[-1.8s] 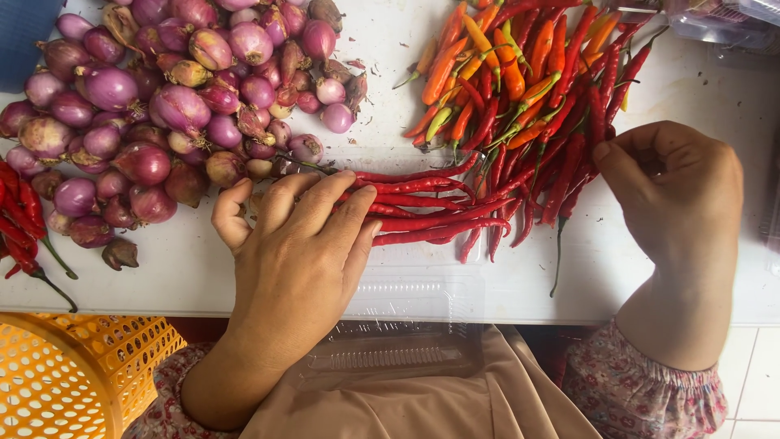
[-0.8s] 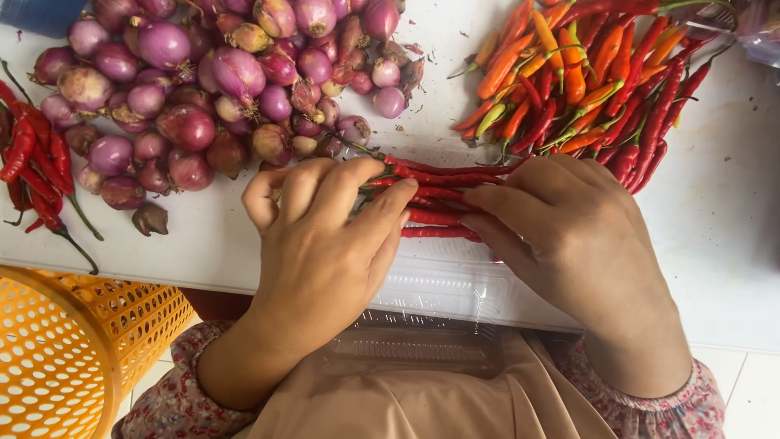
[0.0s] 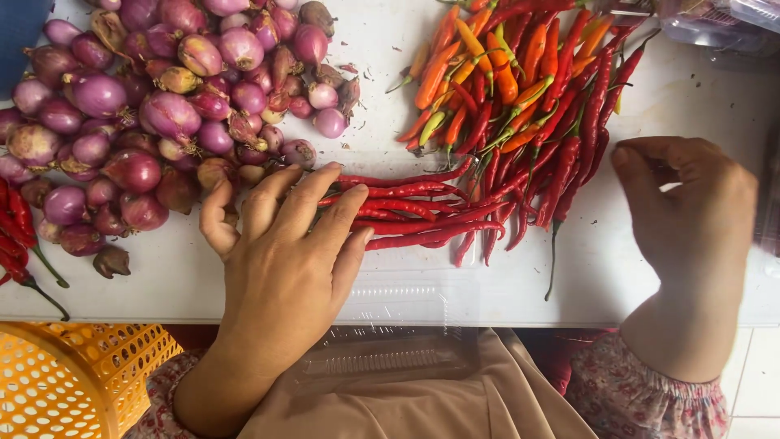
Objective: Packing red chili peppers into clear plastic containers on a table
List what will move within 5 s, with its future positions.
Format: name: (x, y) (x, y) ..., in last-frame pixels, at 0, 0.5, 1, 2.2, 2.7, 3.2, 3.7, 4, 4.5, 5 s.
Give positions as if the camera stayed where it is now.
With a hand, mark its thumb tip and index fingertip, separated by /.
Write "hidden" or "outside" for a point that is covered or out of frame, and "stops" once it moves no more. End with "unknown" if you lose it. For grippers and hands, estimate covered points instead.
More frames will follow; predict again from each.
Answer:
curled red chili pepper: hidden (649, 129) (444, 202) (372, 191) (401, 176) hidden hidden hidden hidden hidden
left hand: (365, 226)/(358, 198) (363, 230)/(356, 200) (353, 232)/(338, 200) (352, 231)/(348, 197) (351, 230)/(360, 207) (364, 214)/(368, 187) (383, 231)/(367, 177) (397, 248)/(373, 179) (400, 248)/(382, 179) (397, 251)/(379, 182)
right hand: (624, 155)/(623, 145) (645, 151)/(653, 149) (467, 203)/(471, 189) (404, 219)/(419, 202) (434, 172)/(427, 163) (414, 178)/(420, 171) (443, 193)/(440, 174) (615, 147)/(611, 134) (612, 152)/(599, 152) (623, 174)/(609, 192)

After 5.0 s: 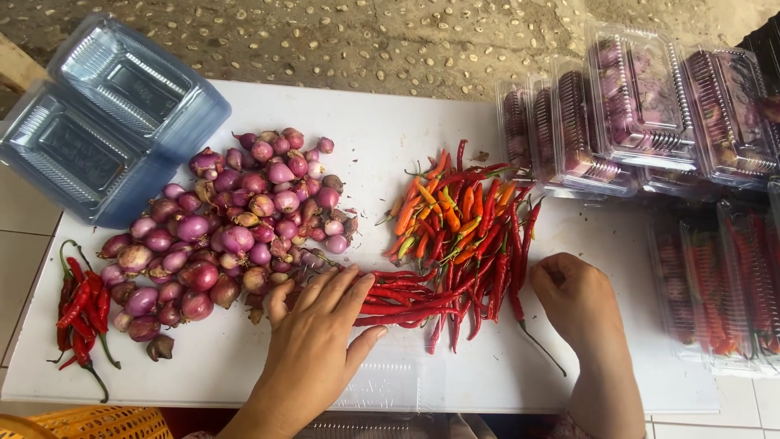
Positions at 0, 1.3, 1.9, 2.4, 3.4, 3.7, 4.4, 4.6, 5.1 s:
long red chili pepper: hidden (387, 316) (383, 309) (378, 307) (371, 307) (371, 307) hidden hidden hidden
left hand: (383, 329)/(371, 279) (337, 315)/(307, 252) (365, 318)/(360, 278) (346, 297)/(352, 267) (363, 331)/(349, 277) (344, 316)/(348, 278) (373, 307)/(375, 262) (398, 326)/(392, 265) (398, 321)/(391, 268)
right hand: (539, 275)/(536, 289) (437, 332)/(446, 326) (410, 283)/(421, 286) (402, 278)/(401, 272) (418, 309)/(415, 291) (410, 317)/(410, 308) (442, 349)/(440, 331) (436, 350)/(431, 330) (473, 330)/(470, 316)

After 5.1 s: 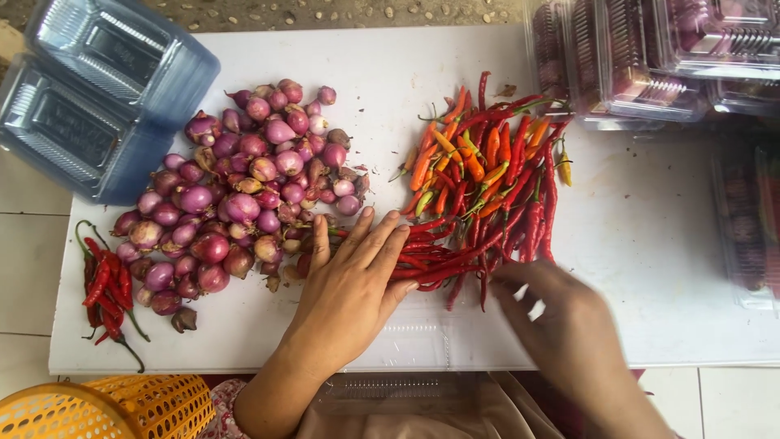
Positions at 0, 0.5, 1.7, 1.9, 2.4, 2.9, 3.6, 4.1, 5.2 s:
slender red chili pepper: hidden hidden hidden hidden (561, 194) (566, 191) (374, 266) (389, 265) hidden
left hand: (415, 284)/(404, 228) (414, 284)/(405, 230) (414, 286)/(404, 230) (413, 286)/(403, 230) (412, 287)/(402, 230) (412, 287)/(402, 229) (399, 304)/(345, 214) (369, 271)/(373, 268) (319, 323)/(295, 272)
right hand: (498, 290)/(494, 275) (570, 209)/(564, 186) (566, 212)/(549, 185) (560, 209)/(558, 189) (567, 214)/(578, 203) (564, 205)/(595, 186) (412, 281)/(403, 270) (409, 280)/(406, 271) (464, 321)/(474, 309)

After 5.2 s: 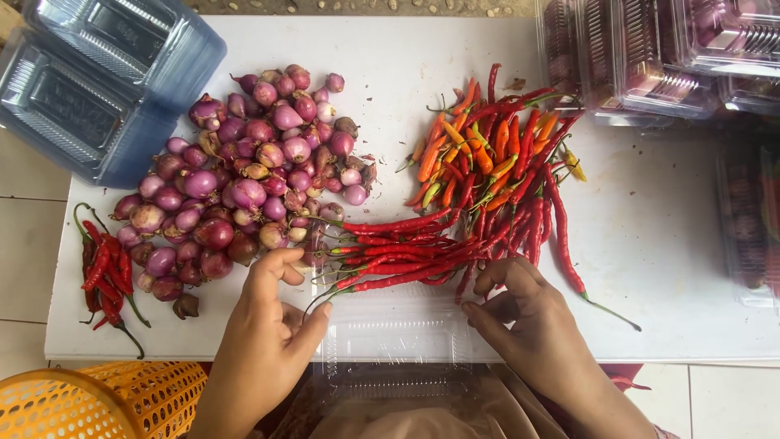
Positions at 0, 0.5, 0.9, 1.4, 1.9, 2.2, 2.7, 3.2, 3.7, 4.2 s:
clear plastic clamshell container: (396, 311) (399, 317) (398, 278) (394, 256) (396, 291) (400, 293) (397, 292) stops
left hand: (325, 309)/(302, 258) (330, 338)/(302, 299) (310, 343)/(288, 296) (335, 291)/(295, 244) (336, 325)/(287, 239) (335, 328)/(310, 251) (329, 317)/(317, 260) (332, 314)/(311, 259) stops
right hand: (469, 311)/(480, 300) (472, 330)/(487, 333) (517, 324)/(514, 290) (472, 294)/(492, 285) (498, 299)/(505, 289) (488, 302)/(501, 286) (477, 306)/(494, 294) (499, 289)/(513, 269) (488, 301)/(506, 255) (470, 290)/(499, 248)

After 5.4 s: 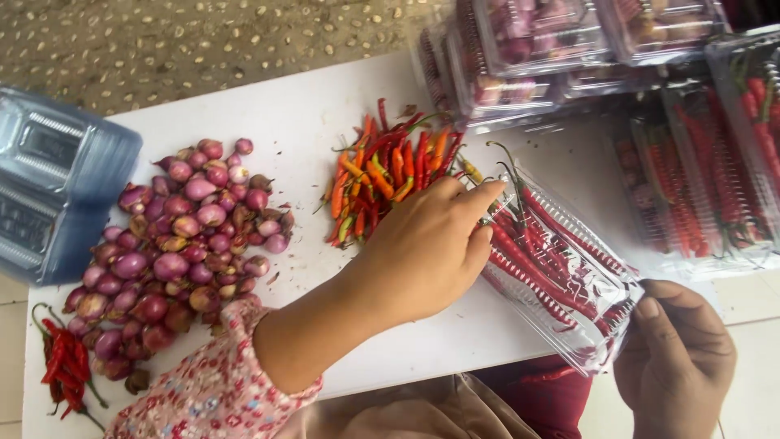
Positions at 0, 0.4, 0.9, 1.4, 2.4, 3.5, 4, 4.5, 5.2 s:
clear plastic clamshell container: (555, 268) (591, 256) (595, 217) (601, 208) (600, 203) (579, 200) stops
pile of red and orange chilies: (390, 171) (390, 171) (390, 171) (390, 171) (390, 171) (399, 192) (402, 195) (373, 196) (346, 179)
left hand: (487, 231)/(498, 182) (553, 205)/(565, 182) (598, 307)/(618, 216) (605, 284)/(621, 194) (610, 288)/(615, 199) (396, 265)/(363, 228) (410, 277)/(347, 161) (376, 260)/(312, 165) (346, 230)/(283, 147)
right hand: (642, 305)/(650, 288) (636, 315)/(644, 318) (641, 300)/(639, 296) (650, 294)/(656, 292) (626, 301)/(641, 304) (436, 245)/(439, 227) (385, 251)/(421, 185) (354, 241)/(375, 179) (377, 184)/(387, 160)

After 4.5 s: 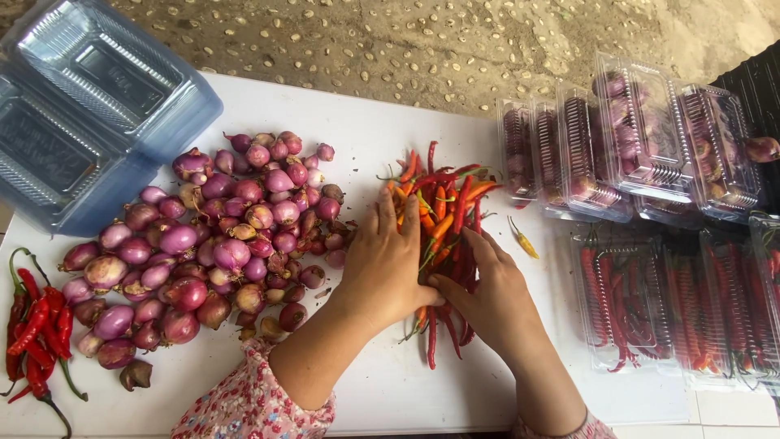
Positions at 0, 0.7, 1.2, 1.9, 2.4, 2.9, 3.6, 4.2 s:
pile of red and orange chilies: (439, 238) (415, 214) (422, 213) (420, 214) (421, 216) (416, 210) (420, 209) (419, 205)
small yellow chili pepper: (525, 244) hidden hidden (500, 230) (486, 227) (469, 223) hidden hidden
curved red chili pepper: hidden (474, 317) (474, 317) (474, 317) (474, 317) (469, 313) (485, 193) (466, 193)
left hand: (440, 303)/(409, 195) (428, 267)/(391, 171) (450, 241)/(408, 176) (449, 244)/(410, 182) (452, 265)/(415, 183) (428, 341)/(451, 204) (410, 266)/(418, 175) (449, 296)/(430, 187)
right hand: (432, 279)/(463, 227) (462, 232)/(474, 213) (491, 253)/(479, 230) (511, 243)/(509, 213) (477, 242)/(470, 222) (465, 305)/(483, 299) (456, 232)/(459, 233) (441, 267)/(459, 220)

